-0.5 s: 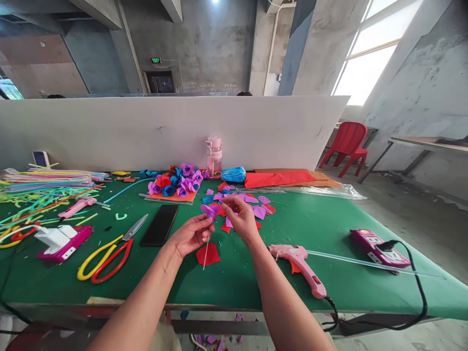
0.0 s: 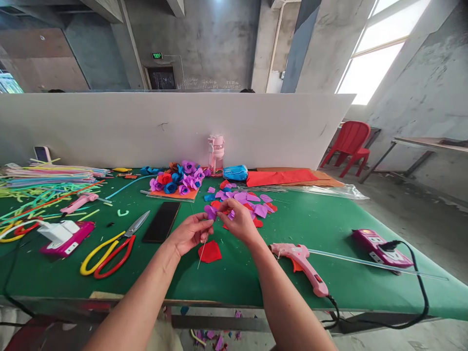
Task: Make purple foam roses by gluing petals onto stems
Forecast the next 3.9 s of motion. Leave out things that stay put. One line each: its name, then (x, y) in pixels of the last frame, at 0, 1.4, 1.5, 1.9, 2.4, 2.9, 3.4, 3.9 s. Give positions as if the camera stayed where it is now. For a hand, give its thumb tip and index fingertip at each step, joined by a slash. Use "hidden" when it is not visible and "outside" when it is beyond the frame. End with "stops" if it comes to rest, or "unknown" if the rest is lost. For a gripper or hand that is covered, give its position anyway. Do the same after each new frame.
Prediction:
left hand: (215, 221)/(212, 221) (216, 227)/(213, 224) (216, 228)/(213, 224) (216, 228)/(213, 225) (211, 214)/(208, 209) (206, 212)/(205, 205) (207, 212)/(209, 206) (210, 212)/(210, 207)
right hand: (220, 213)/(220, 214) (220, 217)/(216, 218) (220, 218)/(216, 218) (221, 219)/(217, 219) (233, 198)/(232, 201) (225, 201)/(223, 210) (214, 215)/(220, 214) (217, 211)/(221, 212)

